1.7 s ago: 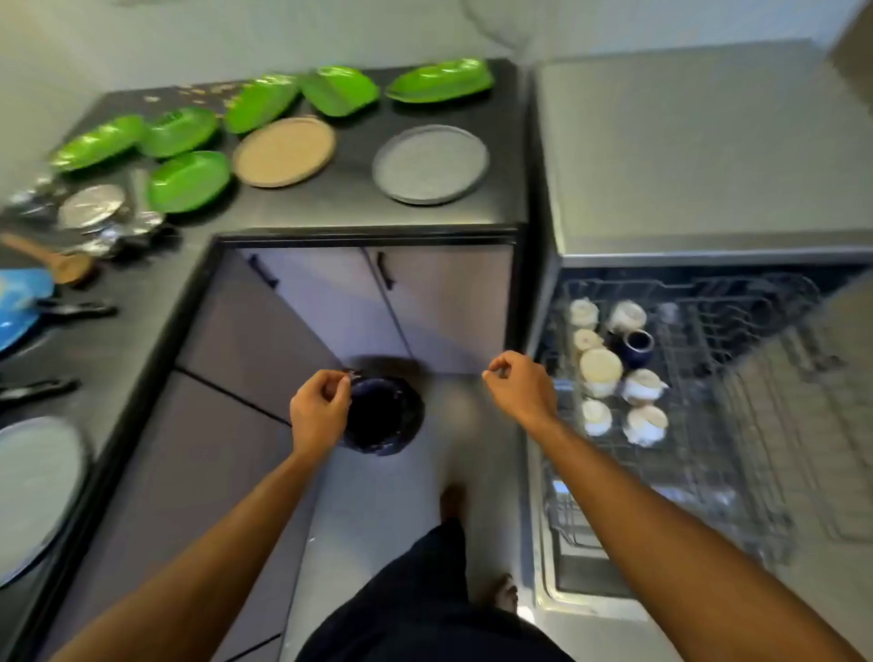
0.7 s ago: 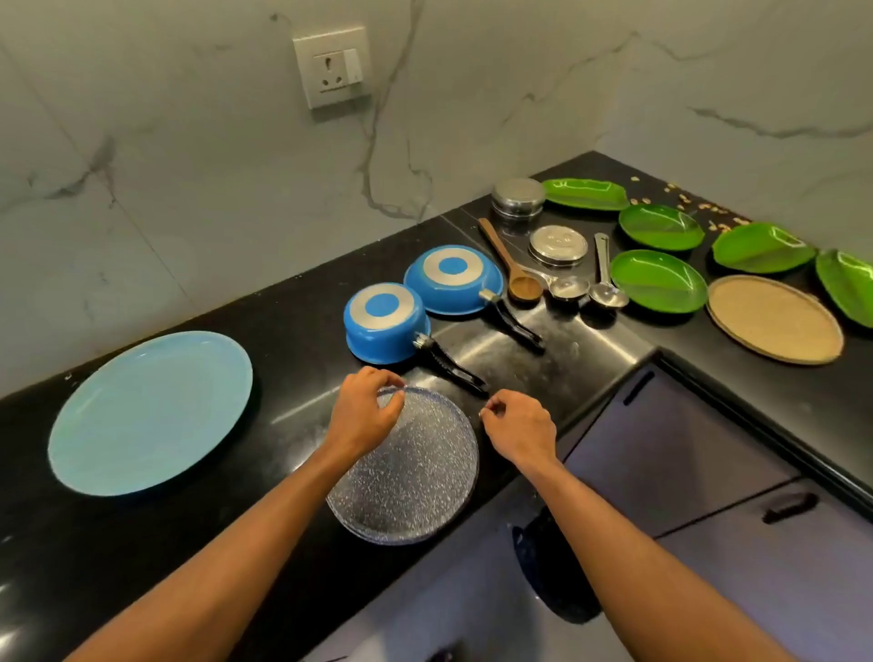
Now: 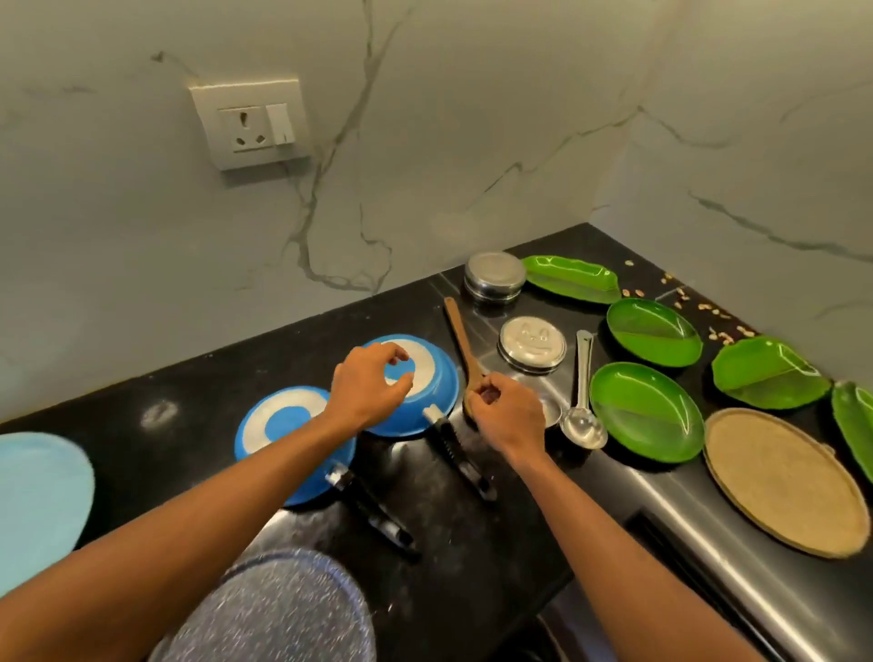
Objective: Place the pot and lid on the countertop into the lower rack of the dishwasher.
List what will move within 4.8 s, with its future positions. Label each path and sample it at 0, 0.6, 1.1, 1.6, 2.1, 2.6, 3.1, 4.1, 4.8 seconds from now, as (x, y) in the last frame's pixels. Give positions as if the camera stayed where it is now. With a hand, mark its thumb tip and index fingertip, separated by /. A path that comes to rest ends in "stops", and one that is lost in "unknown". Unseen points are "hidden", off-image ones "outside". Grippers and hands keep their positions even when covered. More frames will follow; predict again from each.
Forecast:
plain round steel container: (495, 276) (495, 276) (483, 271) (497, 293) (506, 458) outside outside outside outside
left hand: (410, 373)/(406, 359) (445, 346)/(420, 307) (444, 348)/(421, 304) (420, 313)/(415, 312) (442, 490)/(436, 491) outside outside outside outside
right hand: (473, 395)/(475, 396) (480, 292)/(509, 265) (460, 278)/(488, 251) (477, 302)/(508, 272) (466, 486)/(521, 432) outside outside outside outside

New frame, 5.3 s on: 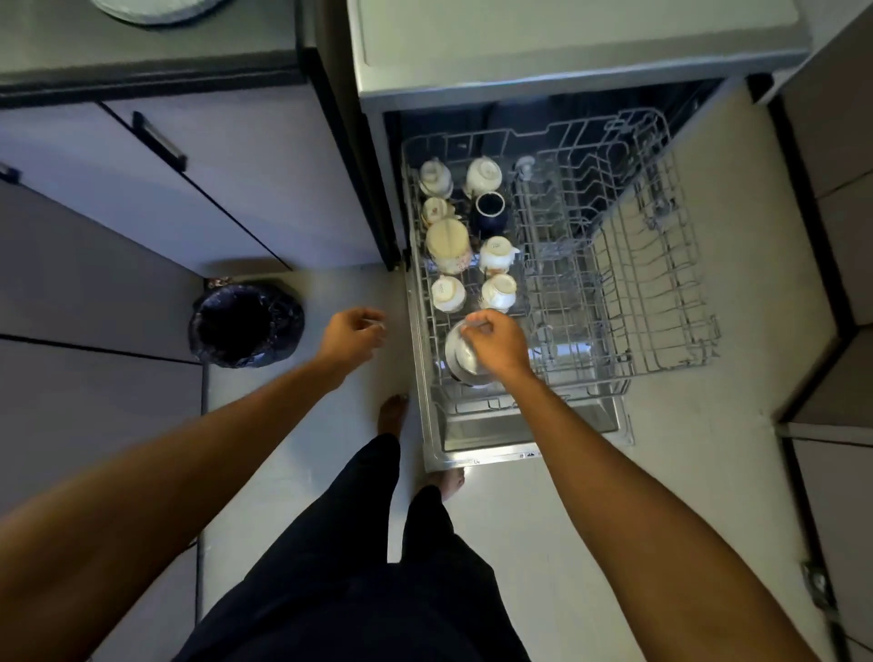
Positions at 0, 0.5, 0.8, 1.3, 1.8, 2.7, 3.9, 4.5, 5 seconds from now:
steel container with smiley face: outside outside outside outside outside outside (470, 369) (547, 334) (550, 341)
left hand: (378, 332)/(384, 324) (127, 330)/(132, 322) outside outside outside outside (359, 411)/(362, 413) (445, 332)/(416, 307) (441, 325)/(429, 309)
right hand: (463, 331)/(464, 325) (217, 296)/(215, 290) outside outside outside outside (426, 391)/(487, 345) (513, 334)/(565, 319) (515, 339)/(564, 323)

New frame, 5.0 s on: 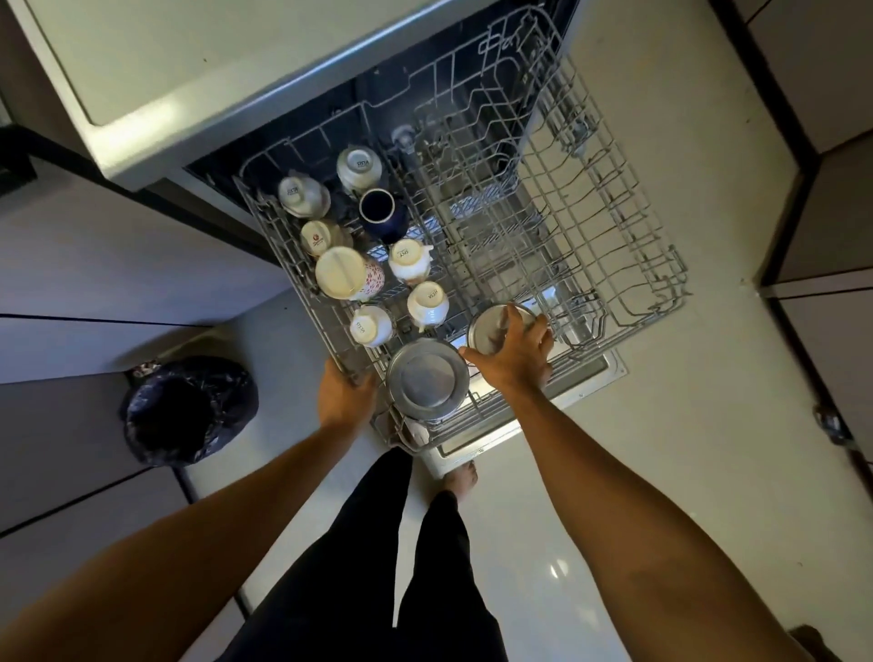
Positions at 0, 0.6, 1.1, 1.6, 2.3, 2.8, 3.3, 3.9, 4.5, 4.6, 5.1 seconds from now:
blue frying pan: outside outside outside outside outside outside outside outside (488, 309) (505, 277) (462, 166)
left hand: (371, 376)/(353, 359) (345, 387)/(342, 384) (79, 562)/(90, 549) outside outside outside outside (80, 636)/(97, 614) (460, 484)/(452, 456) (482, 461)/(473, 435) (514, 391)/(506, 382)
right hand: (461, 354)/(508, 311) (478, 360)/(488, 369) (206, 489)/(224, 471) outside outside outside outside (48, 590)/(67, 567) (548, 392)/(557, 382) (556, 357)/(566, 347) (513, 228)/(524, 221)

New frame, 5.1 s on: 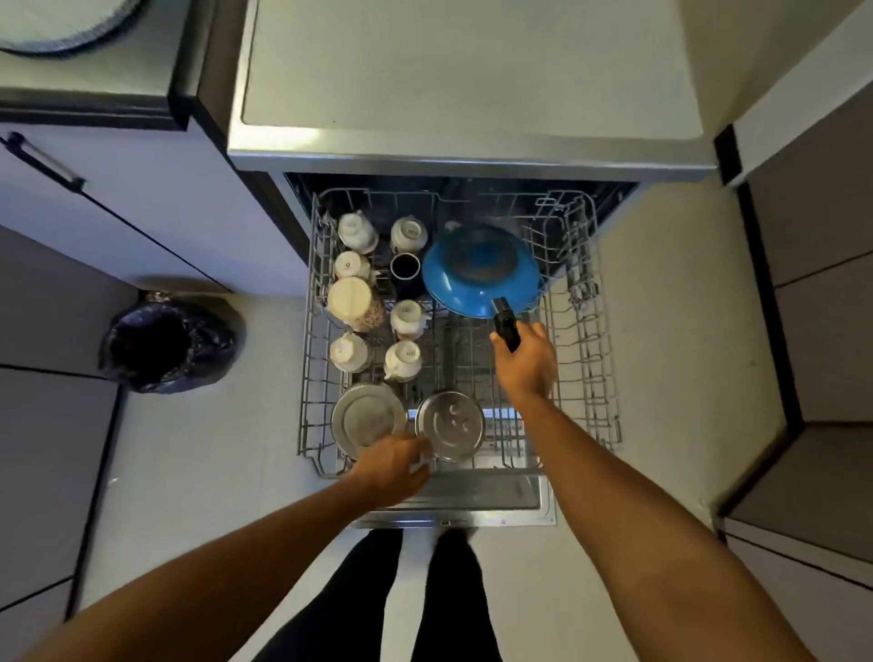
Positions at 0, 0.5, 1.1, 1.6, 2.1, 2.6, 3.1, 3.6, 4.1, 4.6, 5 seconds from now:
left hand: (429, 465)/(428, 455) (463, 453)/(451, 464) (458, 454)/(452, 461) (451, 450)/(446, 462) (309, 465)/(304, 484) outside outside outside outside outside outside
right hand: (495, 334)/(508, 334) (503, 317)/(509, 313) (488, 326)/(501, 327) (511, 335)/(510, 336) (413, 415)/(411, 417) outside outside outside outside outside outside

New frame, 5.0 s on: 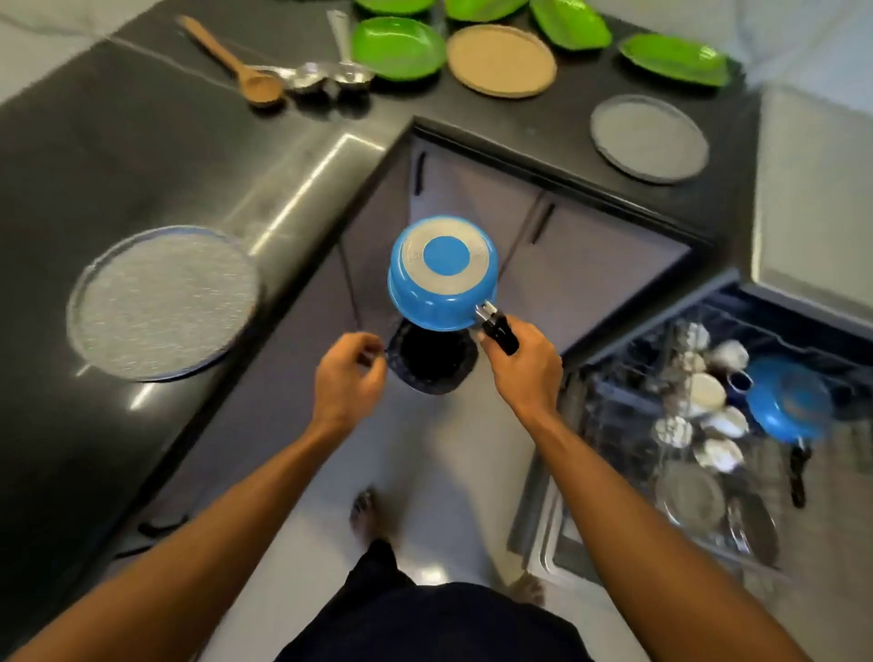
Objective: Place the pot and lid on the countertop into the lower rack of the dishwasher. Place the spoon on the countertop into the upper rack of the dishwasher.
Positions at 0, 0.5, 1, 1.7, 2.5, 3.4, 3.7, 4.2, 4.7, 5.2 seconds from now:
blue saucepan: (443, 272) (756, 462) (822, 481) (784, 474) (773, 469) (784, 472) stops
left hand: (375, 359)/(382, 352) (615, 508)/(623, 505) (715, 488)/(687, 461) (704, 465)/(674, 431) (700, 460)/(675, 442) (700, 475)/(676, 457) (665, 469)/(662, 466) (371, 369)/(380, 365) (299, 217)/(295, 208) (282, 110)/(230, 107)
right hand: (482, 333)/(494, 326) (763, 528)/(769, 524) (828, 536)/(832, 535) (812, 530)/(816, 524) (810, 523)/(819, 531) (839, 533)/(833, 538) (751, 496)/(744, 498) (477, 366)/(478, 368) (345, 184)/(347, 180) (325, 90)/(340, 54)

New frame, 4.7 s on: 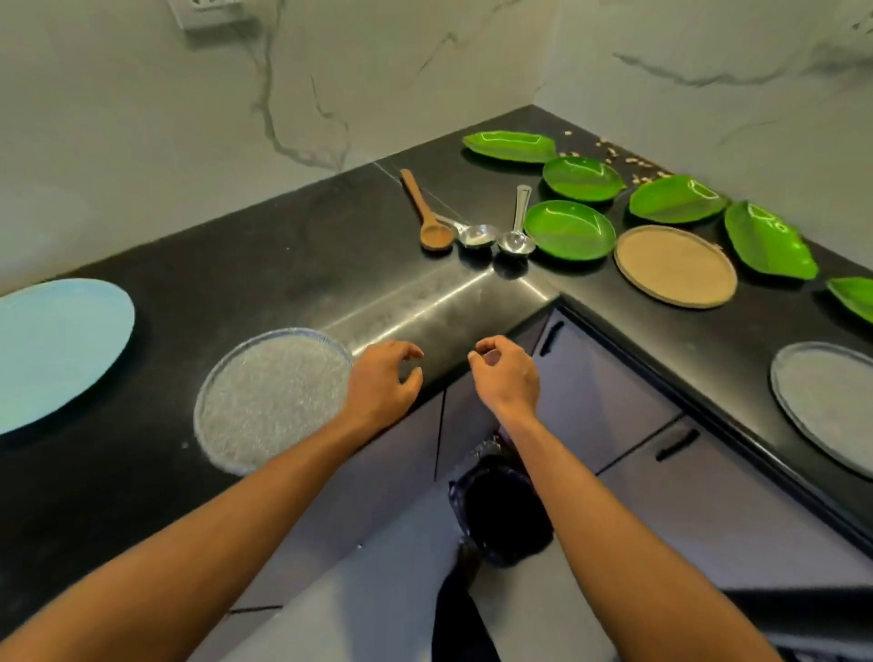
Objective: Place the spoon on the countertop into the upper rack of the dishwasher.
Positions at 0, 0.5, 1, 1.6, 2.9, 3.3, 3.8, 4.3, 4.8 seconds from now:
steel ladle: (518, 232) (518, 232) (517, 223) (576, 318) outside outside outside outside hidden
left hand: (416, 372)/(418, 360) (449, 262)/(409, 247) (452, 257)/(407, 245) (448, 294)/(438, 285) outside outside outside outside outside
right hand: (472, 352)/(476, 348) (493, 255)/(518, 229) (492, 247)/(513, 219) (558, 336)/(577, 322) outside outside outside outside outside

